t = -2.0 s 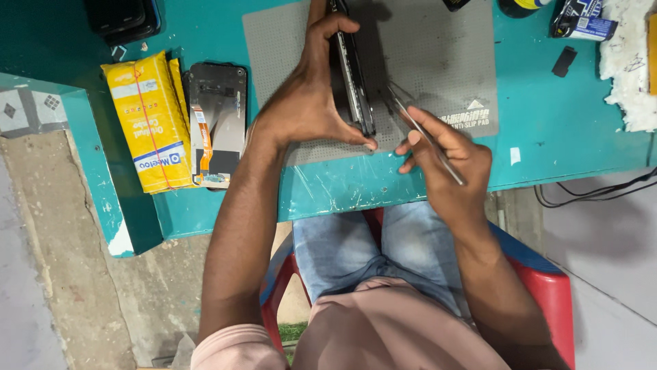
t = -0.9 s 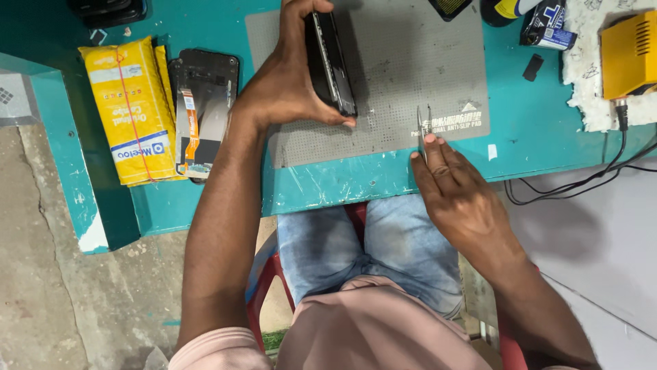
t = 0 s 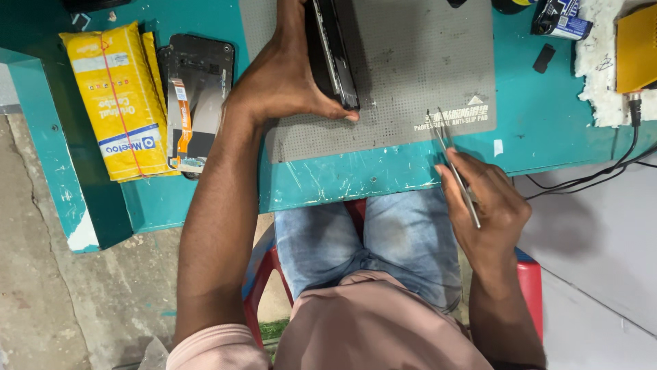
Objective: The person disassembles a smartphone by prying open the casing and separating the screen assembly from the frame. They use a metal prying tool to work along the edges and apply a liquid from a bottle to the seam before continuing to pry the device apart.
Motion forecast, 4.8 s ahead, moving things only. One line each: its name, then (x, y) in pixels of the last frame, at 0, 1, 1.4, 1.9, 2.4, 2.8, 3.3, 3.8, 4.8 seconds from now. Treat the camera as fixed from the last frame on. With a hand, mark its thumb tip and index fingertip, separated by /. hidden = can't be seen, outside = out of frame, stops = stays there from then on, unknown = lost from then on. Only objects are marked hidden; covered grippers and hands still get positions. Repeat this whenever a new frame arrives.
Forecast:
metal tweezers: (454, 169) (421, 181) (426, 188) (441, 192) (449, 194) (457, 181) (499, 201) (486, 174) (464, 180)
right hand: (440, 170)/(454, 152) (411, 206)/(415, 179) (415, 213)/(420, 184) (437, 197)/(440, 183) (446, 199)/(445, 188) (458, 188)/(453, 176) (493, 195)/(504, 186) (481, 177)/(490, 156) (451, 177)/(460, 158)

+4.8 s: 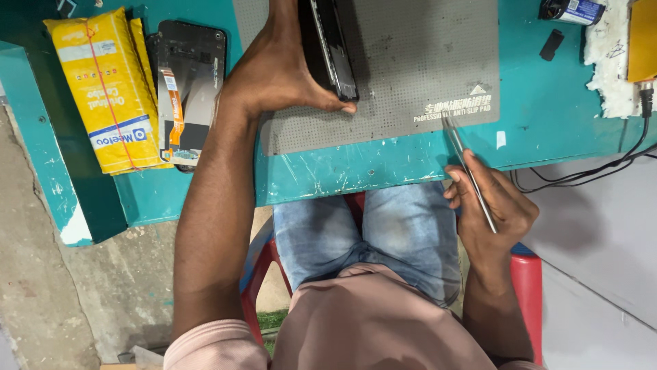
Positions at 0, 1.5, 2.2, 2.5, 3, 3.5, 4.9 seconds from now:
black smartphone frame: (332, 39) (346, 43) (345, 49) (345, 50) (345, 42) stops
metal tweezers: (469, 173) (419, 162) (404, 159) (402, 158) (393, 128) (383, 80) (384, 71)
left hand: (344, 114)/outside (351, 127)/outside (354, 131)/outside (352, 130)/outside (352, 126)/outside stops
right hand: (456, 170)/(466, 150) (410, 158)/(418, 139) (395, 155)/(399, 141) (391, 154)/(396, 140) (381, 128)/(385, 107) (373, 77)/(376, 54) (373, 66)/(376, 41)

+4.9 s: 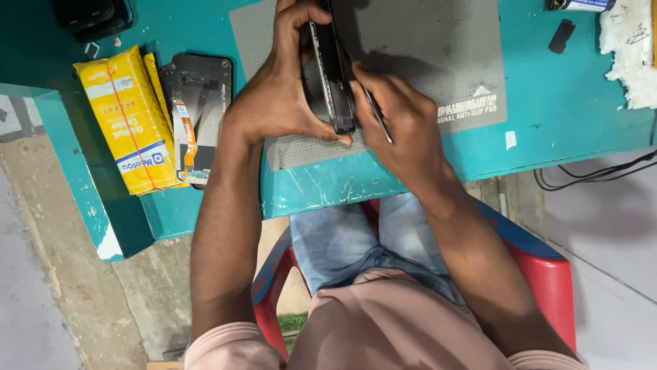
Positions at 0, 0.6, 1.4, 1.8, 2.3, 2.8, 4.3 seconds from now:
metal tweezers: (368, 95) (358, 52) (370, 64) (370, 65) (369, 61) (369, 53) (391, 133)
right hand: (356, 90)/(357, 66) (347, 49)/(347, 22) (354, 61)/(353, 38) (353, 60)/(352, 38) (353, 58)/(350, 33) (353, 48)/(350, 26) (378, 131)/(375, 108)

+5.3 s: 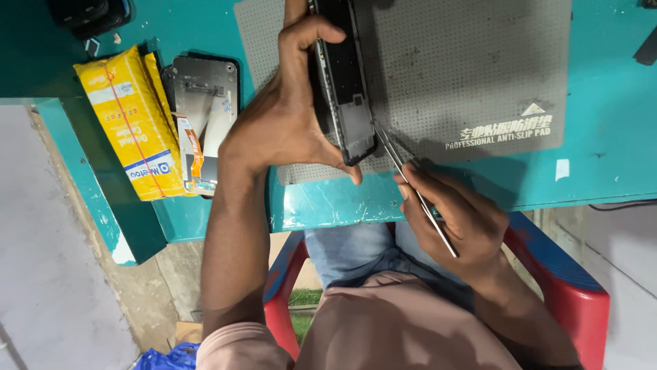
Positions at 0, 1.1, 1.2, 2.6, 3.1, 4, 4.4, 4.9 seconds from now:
black smartphone frame: (344, 74) (316, 115) (315, 115) (309, 109) (309, 107) stops
metal tweezers: (415, 189) (401, 220) (401, 219) (387, 210) (380, 198) (363, 181) (363, 165) (356, 130)
left hand: (360, 180)/(329, 37) (351, 210)/(302, 100) (352, 210)/(300, 101) (348, 200)/(293, 94) stops
right hand: (405, 186)/(412, 168) (395, 215)/(393, 200) (395, 215)/(393, 200) (378, 209)/(379, 186) (370, 196)/(374, 173) (355, 183)/(360, 159) (353, 170)/(357, 141) (347, 138)/(352, 109)

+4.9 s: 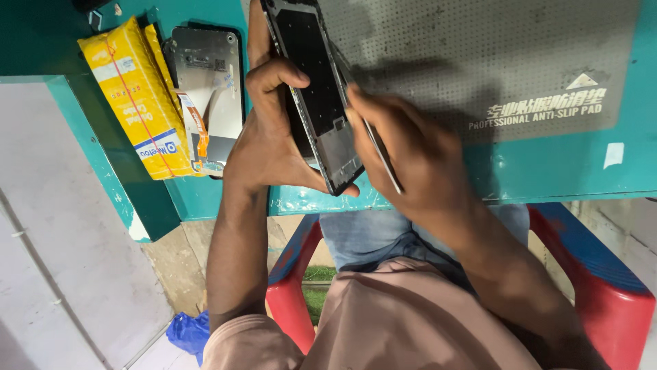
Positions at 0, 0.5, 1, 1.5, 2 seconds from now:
metal tweezers: (365, 121) (369, 109) (387, 141) (386, 138) (373, 121)
right hand: (356, 129)/(360, 97) (357, 112)/(362, 78) (370, 138)/(375, 116) (370, 135)/(374, 113) (360, 125)/(364, 95)

